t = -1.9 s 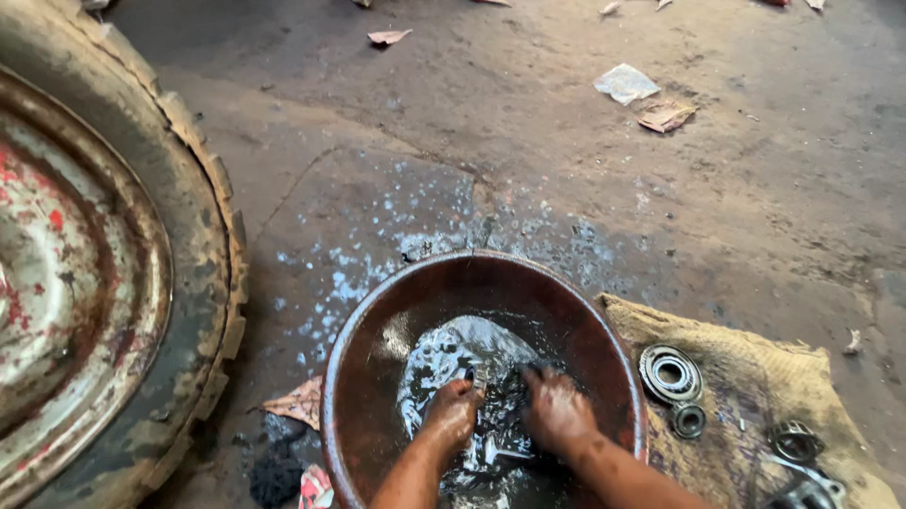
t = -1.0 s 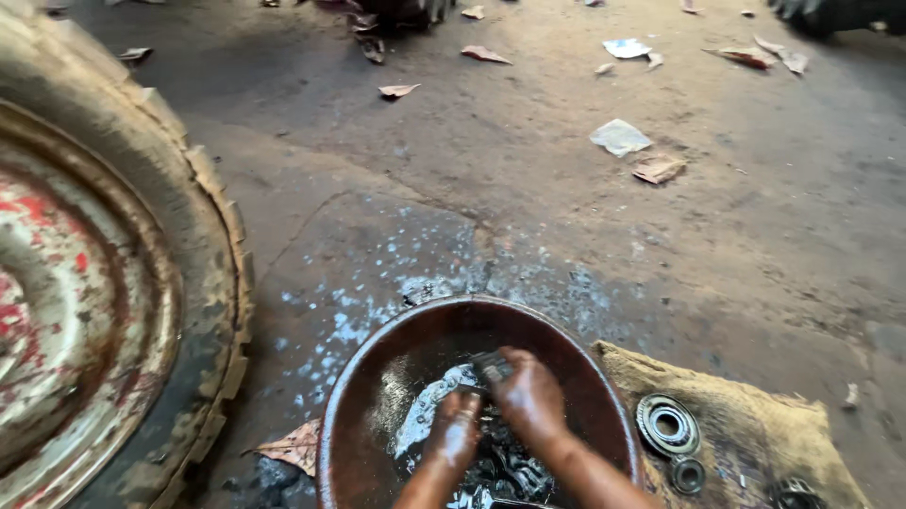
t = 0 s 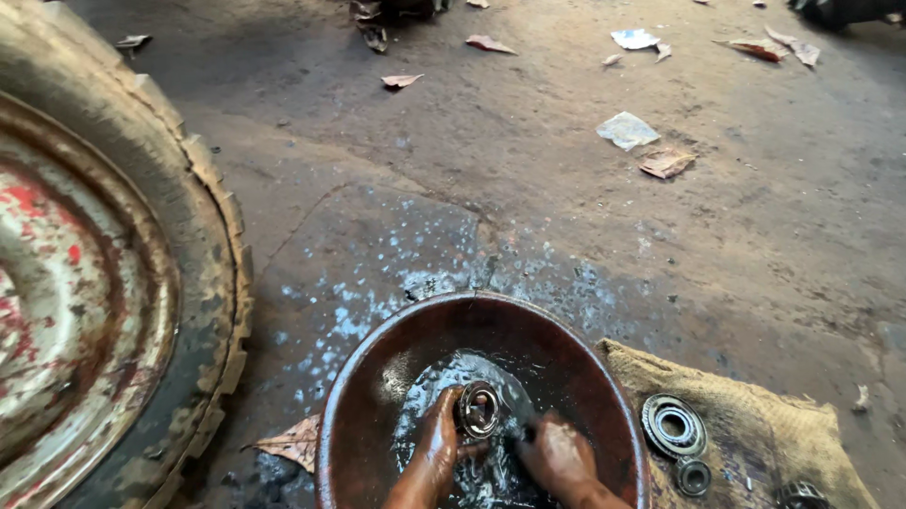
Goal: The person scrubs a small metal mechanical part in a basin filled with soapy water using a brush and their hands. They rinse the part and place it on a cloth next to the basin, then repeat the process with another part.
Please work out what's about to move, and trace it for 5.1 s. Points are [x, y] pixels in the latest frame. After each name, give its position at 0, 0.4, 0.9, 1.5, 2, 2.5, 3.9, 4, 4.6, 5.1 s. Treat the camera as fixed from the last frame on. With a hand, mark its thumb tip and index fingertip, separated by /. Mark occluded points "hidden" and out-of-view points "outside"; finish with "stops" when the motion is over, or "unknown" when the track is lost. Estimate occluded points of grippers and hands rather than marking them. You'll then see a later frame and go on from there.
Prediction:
small metal roller bearing: [478, 409] [441, 408] [439, 401] [436, 393] [444, 404] [440, 421] [456, 409] [457, 405] [464, 390] [467, 397]
black oily rag: [524, 428] [508, 455] [503, 373] [427, 364] [443, 382] [516, 421] [481, 355] [457, 365] [440, 344] [500, 313]
left hand: [450, 390]/[466, 393] [446, 409]/[429, 406] [473, 399]/[463, 412] [448, 392]/[446, 399] [443, 390]/[449, 391] [428, 387]/[461, 393] [428, 374]/[444, 382] [428, 370]/[451, 378] [431, 362]/[448, 372] [441, 369]/[441, 387]
right hand: [521, 450]/[524, 423] [500, 466]/[508, 445] [509, 329]/[480, 339] [410, 332]/[418, 367] [437, 339]/[444, 368] [520, 435]/[530, 405] [468, 315]/[459, 321] [440, 329]/[430, 333] [431, 293]/[451, 338] [481, 299]/[484, 327]

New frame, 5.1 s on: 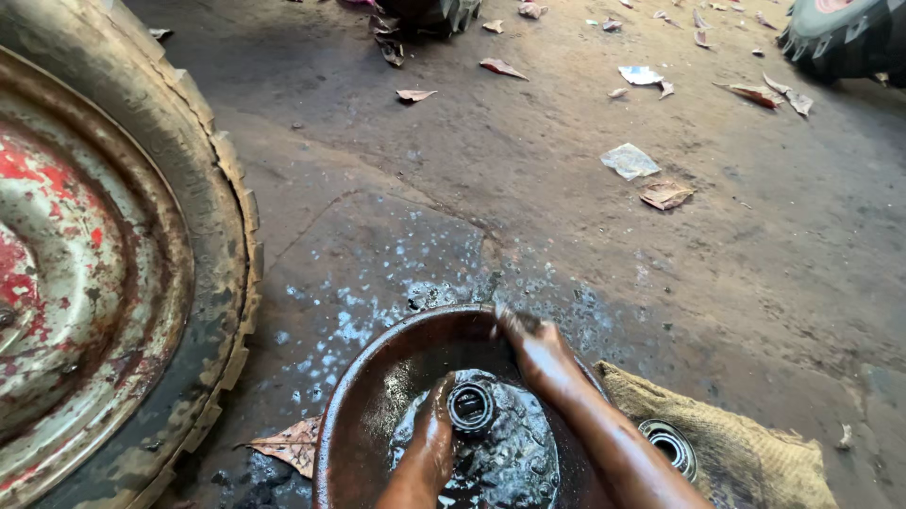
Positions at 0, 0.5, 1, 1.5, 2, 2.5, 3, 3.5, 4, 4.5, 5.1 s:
small metal roller bearing: [470, 407] [510, 381] [580, 403] [515, 384] [489, 390] [450, 414] hidden hidden hidden hidden hidden
black oily rag: [518, 325] hidden hidden hidden [544, 469] [518, 432] [547, 415] [523, 441] [512, 430] [526, 445] [524, 464]
left hand: [448, 377]/[444, 395] [456, 372]/[470, 391] [465, 411]/[456, 426] [472, 392]/[483, 410] [467, 376]/[473, 386] [456, 386]/[459, 394] [457, 391]/[457, 410] [461, 398]/[459, 411] [441, 393]/[438, 417] [428, 394]/[430, 414] [434, 392]/[439, 413]
right hand: [499, 310]/[497, 338] [498, 382]/[520, 364] [566, 422]/[570, 419] [523, 385]/[524, 365] [510, 378]/[497, 386] [514, 422]/[522, 396] [540, 425]/[551, 409] [524, 463]/[526, 440] [531, 397]/[514, 408] [524, 399]/[502, 417] [519, 425]/[520, 437]

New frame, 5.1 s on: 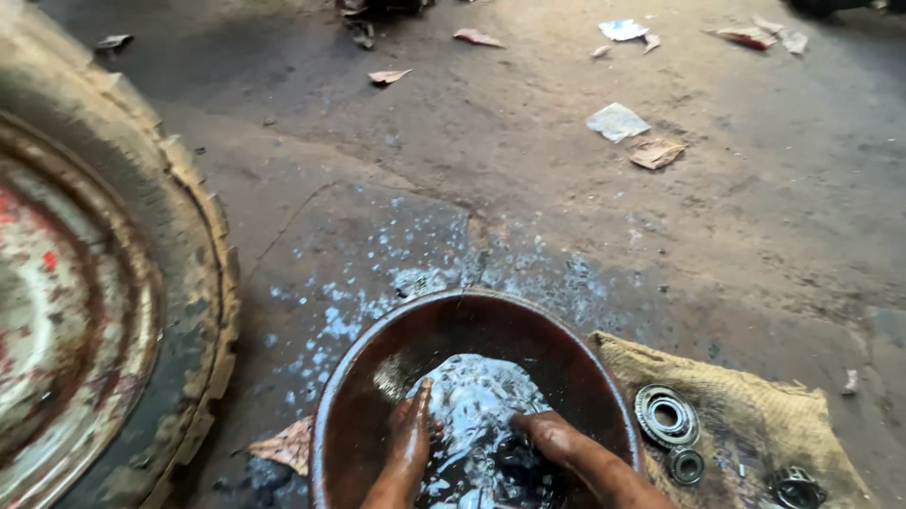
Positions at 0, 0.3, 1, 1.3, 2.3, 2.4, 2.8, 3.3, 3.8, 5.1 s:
black oily rag: [524, 450] [526, 433] [525, 416] [542, 413] [508, 398] [490, 402] [474, 415] [529, 379] [523, 365] hidden
left hand: [424, 388]/[432, 409] [427, 385]/[430, 413] [418, 389]/[431, 403] [424, 385]/[433, 411] [463, 423]/[446, 406] [481, 415]/[455, 396] [472, 416]/[446, 393] [444, 377]/[438, 397] [439, 375]/[440, 403] [437, 376]/[439, 398]
right hand: [514, 412]/[518, 423] [522, 404]/[503, 408] [527, 377]/[514, 393] [545, 367]/[542, 352] [520, 359]/[494, 379] [496, 363]/[478, 371] [470, 373]/[473, 402] [527, 336]/[528, 357] [526, 317]/[522, 348] [518, 299]/[531, 314]

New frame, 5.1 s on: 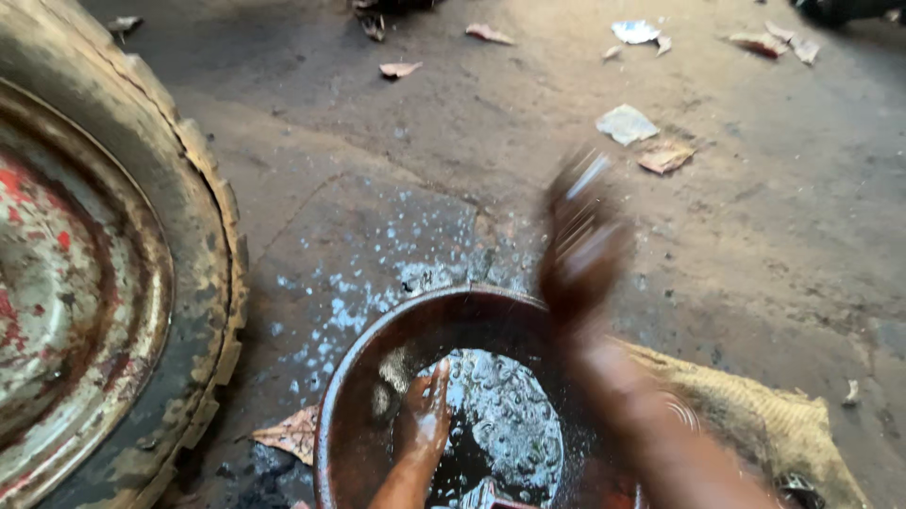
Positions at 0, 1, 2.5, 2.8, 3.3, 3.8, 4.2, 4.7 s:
small metal roller bearing: hidden [452, 281] [496, 269] [487, 263] [499, 284] [503, 299] [525, 252] [500, 257]
black oily rag: hidden [511, 248] [502, 239] [536, 271] [504, 338] [511, 265] [557, 255] [512, 231]
left hand: [447, 366]/[447, 388] [474, 294]/[477, 277] [497, 263]/[511, 250] [500, 259]/[500, 240] [496, 265]/[499, 250] [492, 270]/[500, 251] [513, 271]/[508, 236] [518, 279]/[505, 261]
right hand: [530, 293]/[542, 308] [510, 249]/[510, 235] [518, 269]/[502, 227] [551, 270]/[551, 245] [527, 315]/[533, 297] [531, 274]/[533, 254] [543, 269]/[540, 249] [551, 237]/[546, 226]

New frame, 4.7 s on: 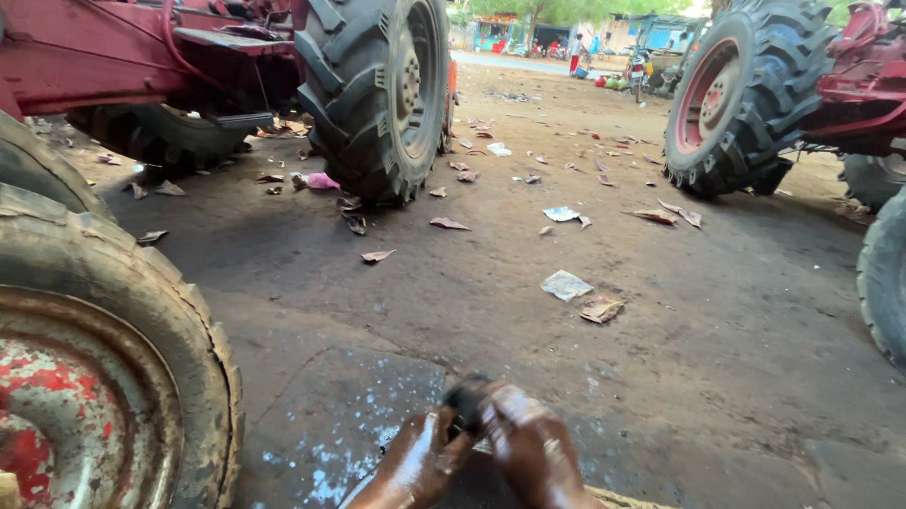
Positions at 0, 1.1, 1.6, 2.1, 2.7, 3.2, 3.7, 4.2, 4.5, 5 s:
small metal roller bearing: [459, 421] [476, 423] [471, 434] [473, 437] [476, 441] [472, 429] [469, 416] stops
black oily rag: [466, 400] [494, 414] [502, 435] [482, 470] [472, 421] [482, 416] [479, 383] [493, 413] [474, 396] [476, 389]
left hand: [473, 439]/[464, 424] [494, 438]/[487, 436] [459, 393]/[488, 424] [463, 408]/[481, 404] [480, 426]/[480, 428] [485, 437]/[485, 440] [486, 427]/[486, 435] [486, 427]/[483, 430] [479, 431]/[465, 444] [479, 422]/[476, 423]
right hand: [493, 403]/[491, 393] [510, 403]/[504, 401] [502, 392]/[481, 393] [469, 413]/[447, 432] [503, 410]/[487, 389] [488, 429]/[483, 417] [485, 398]/[478, 384] [492, 392]/[483, 411] [474, 407]/[476, 391] [489, 410]/[489, 397]

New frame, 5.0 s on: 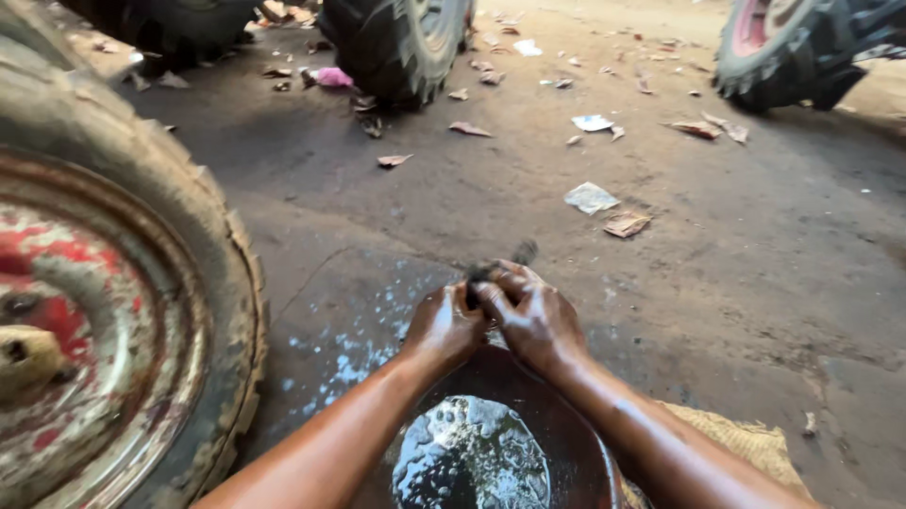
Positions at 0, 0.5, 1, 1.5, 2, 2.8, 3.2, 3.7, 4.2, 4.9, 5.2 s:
small metal roller bearing: [474, 301] [476, 299] [470, 304] [464, 309] [450, 311] [434, 322] [469, 326] [448, 308] [458, 317] [453, 326] [465, 339]
black oily rag: [483, 280] [504, 320] [483, 320] [481, 325] [497, 339] [484, 291] [481, 302] [463, 302] [489, 332] [492, 308] [493, 298]
left hand: [485, 308]/[482, 311] [490, 314]/[487, 322] [476, 321]/[477, 318] [468, 311]/[474, 320] [435, 276]/[452, 300] [411, 264]/[452, 302] [444, 262]/[499, 301] [434, 262]/[490, 285] [432, 264]/[475, 294] [423, 270]/[473, 314] [430, 266]/[483, 317]
right hand: [495, 298]/[496, 289] [518, 299]/[502, 308] [496, 318]/[495, 297] [489, 330]/[501, 322] [516, 312]/[511, 316] [494, 261]/[477, 258] [485, 309]/[480, 289] [470, 286]/[468, 279] [465, 327]/[470, 312] [480, 360]/[469, 351] [491, 289]/[486, 280]

